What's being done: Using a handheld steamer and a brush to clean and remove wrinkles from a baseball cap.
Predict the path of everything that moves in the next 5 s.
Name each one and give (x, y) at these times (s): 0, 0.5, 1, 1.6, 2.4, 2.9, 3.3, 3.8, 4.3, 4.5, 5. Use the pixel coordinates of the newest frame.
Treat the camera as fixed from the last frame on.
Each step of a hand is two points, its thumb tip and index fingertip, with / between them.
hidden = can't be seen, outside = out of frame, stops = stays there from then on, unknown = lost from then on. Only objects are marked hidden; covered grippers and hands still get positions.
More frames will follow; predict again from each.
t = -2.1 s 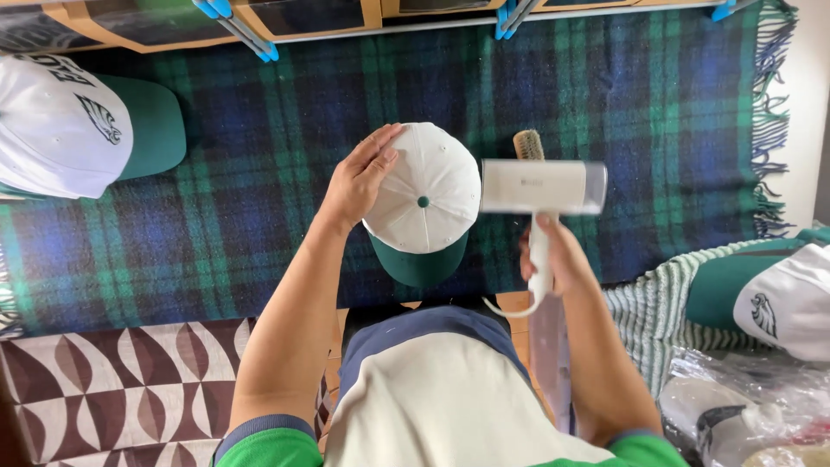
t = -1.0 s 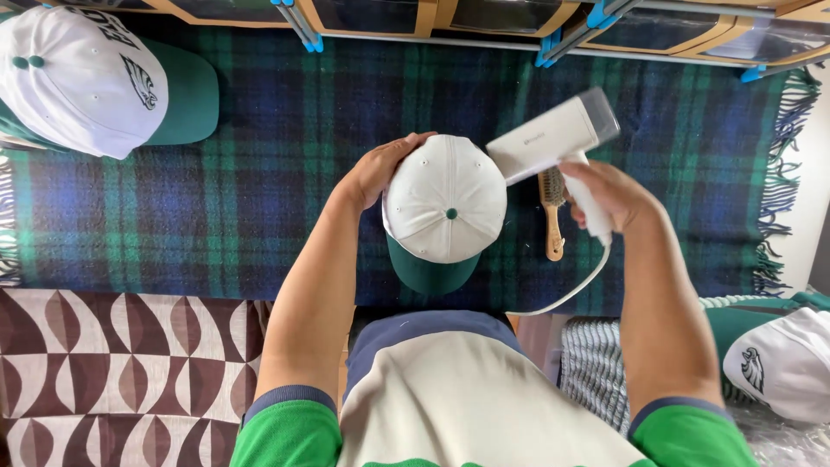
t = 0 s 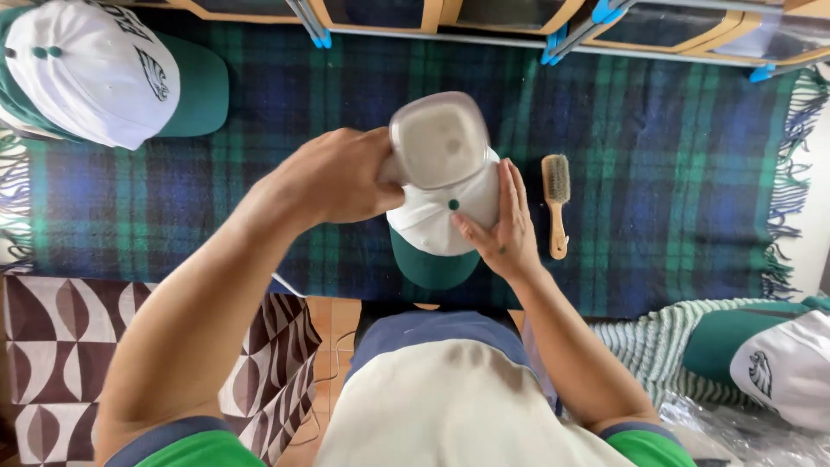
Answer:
white handheld steamer: (436, 145) (474, 139) (476, 142) (428, 156) (317, 124) (446, 119) (371, 218) (329, 216) (341, 131) (324, 139) (409, 202)
left hand: (410, 196)/(393, 164) (430, 185)/(407, 154) (422, 184)/(410, 154) (393, 193)/(374, 164) (321, 162)/(302, 160) (424, 176)/(394, 144) (368, 256)/(347, 221) (349, 239)/(351, 252) (345, 157)/(343, 157) (332, 169)/(325, 171) (402, 239)/(380, 204)
right hand: (453, 221)/(505, 161) (449, 223)/(508, 165) (447, 225)/(512, 166) (449, 225)/(510, 166) (435, 150)/(434, 128) (480, 144)/(467, 149) (466, 133)/(459, 128) (448, 142)/(459, 129) (450, 143)/(459, 131) (450, 140)/(457, 128) (448, 144)/(438, 126)

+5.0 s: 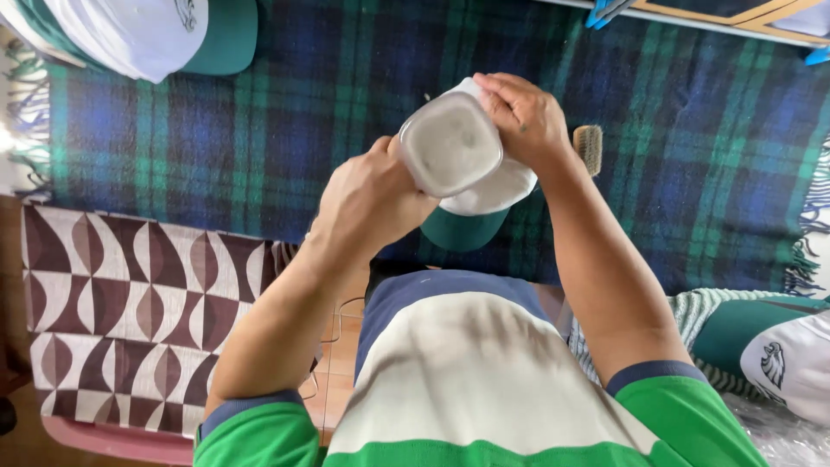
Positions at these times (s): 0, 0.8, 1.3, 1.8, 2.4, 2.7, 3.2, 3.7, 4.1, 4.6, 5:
white handheld steamer: (449, 145) (315, 146) (297, 121) stops
wooden brush: (587, 153) (587, 153) (587, 153) (591, 159) (571, 119) (541, 167) (575, 158) (521, 152) (541, 135) (570, 125) (531, 197)
left hand: (435, 187)/(414, 150) (333, 163)/(330, 171) (314, 136)/(298, 152) (425, 195)/(406, 182) (460, 97)/(466, 84) (468, 79)/(474, 82) (460, 79)/(469, 81) (459, 93)/(474, 92) (456, 88)/(467, 89) (477, 99)/(483, 88) (459, 92)/(469, 78)
right hand: (487, 95)/(477, 77) (540, 140)/(540, 120) (540, 153)/(540, 132) (585, 192)/(599, 183) (577, 166)/(591, 131) (563, 211)/(562, 178) (578, 201)/(589, 164) (538, 195)/(544, 167) (560, 153)/(556, 138) (580, 160)/(586, 136) (536, 204)/(532, 200)

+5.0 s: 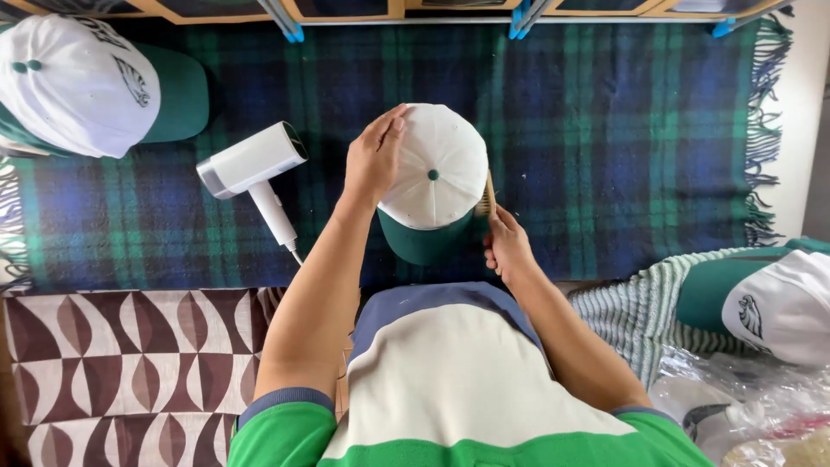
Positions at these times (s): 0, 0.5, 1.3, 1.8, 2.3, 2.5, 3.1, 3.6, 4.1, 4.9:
wooden brush: (489, 202) (429, 240) (424, 178) (446, 108) (405, 136) (351, 132) (364, 168) (361, 195) (404, 210) (393, 232)
left hand: (397, 121)/(405, 106) (396, 120)/(402, 107) (412, 205)/(402, 220) (436, 104)/(419, 116) (387, 151)/(375, 156) (339, 136)/(330, 148) (351, 186)/(368, 206) (363, 221)/(361, 227) (400, 236)/(404, 234) (418, 125)/(426, 105)
right hand: (494, 208)/(491, 205) (458, 252)/(458, 229) (457, 196)/(459, 183) (457, 188)/(460, 179) (466, 133)/(462, 122) (465, 120)/(454, 109) (464, 120)/(455, 111) (470, 121)/(460, 114) (421, 248)/(428, 223) (411, 257)/(430, 248)

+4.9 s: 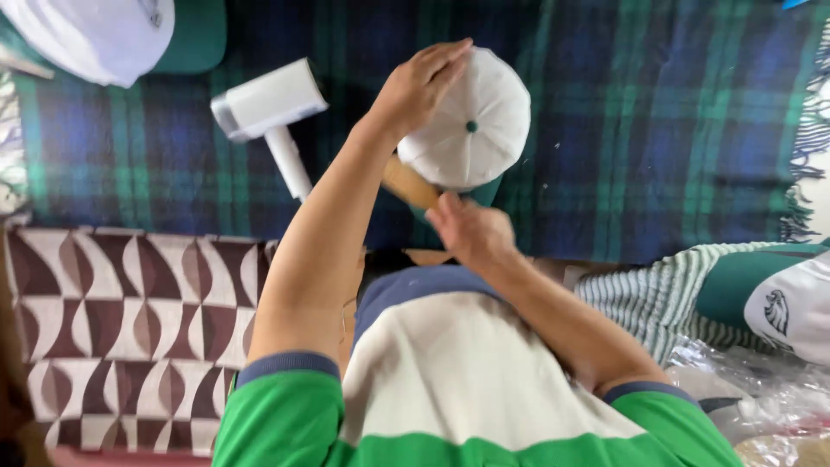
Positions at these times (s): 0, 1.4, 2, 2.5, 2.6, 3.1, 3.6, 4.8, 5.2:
wooden brush: (414, 187) (547, 121) (582, 146) (585, 130) stops
white baseball cap with green brim: (464, 127) (464, 127) (464, 127) (466, 134) (466, 131) (486, 22) outside (490, 35) (470, 138)
left hand: (460, 66)/(469, 44) (408, 184)/(416, 191) (411, 183)/(417, 191) (399, 120)/(397, 111) (398, 116)/(398, 109) (414, 4)/outside (412, 19)/(411, 15) (422, 104)/(419, 95) (414, 175)/(411, 168)
right hand: (430, 216)/(451, 208) (543, 152)/(522, 175) (567, 184)/(585, 157) (526, 100)/(523, 88) (527, 99)/(524, 89) (552, 1)/(549, 1) (562, 3)/(547, 9) (524, 104)/(532, 48) (503, 171)/(499, 155)

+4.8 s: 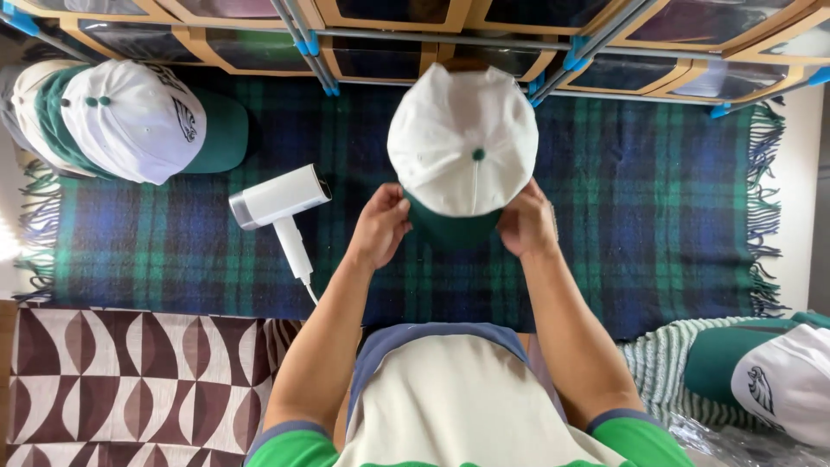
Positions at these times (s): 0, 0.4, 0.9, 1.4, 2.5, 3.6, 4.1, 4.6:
white baseball cap with green brim: (462, 154) (454, 228) (438, 246) (439, 249) (442, 263) (435, 259) (446, 265) (441, 255)
left hand: (410, 202)/(407, 196) (404, 260)/(402, 254) (399, 237)/(398, 211) (414, 225)/(427, 222) (377, 223)/(392, 224) (466, 231)/(459, 218) (464, 225)/(457, 226) (420, 216)/(421, 212)
right hand: (496, 203)/(499, 160) (486, 255)/(481, 240) (496, 234)/(499, 206) (471, 237)/(470, 228) (495, 236)/(474, 233) (463, 226)/(462, 227) (467, 256)/(464, 248) (488, 229)/(478, 225)

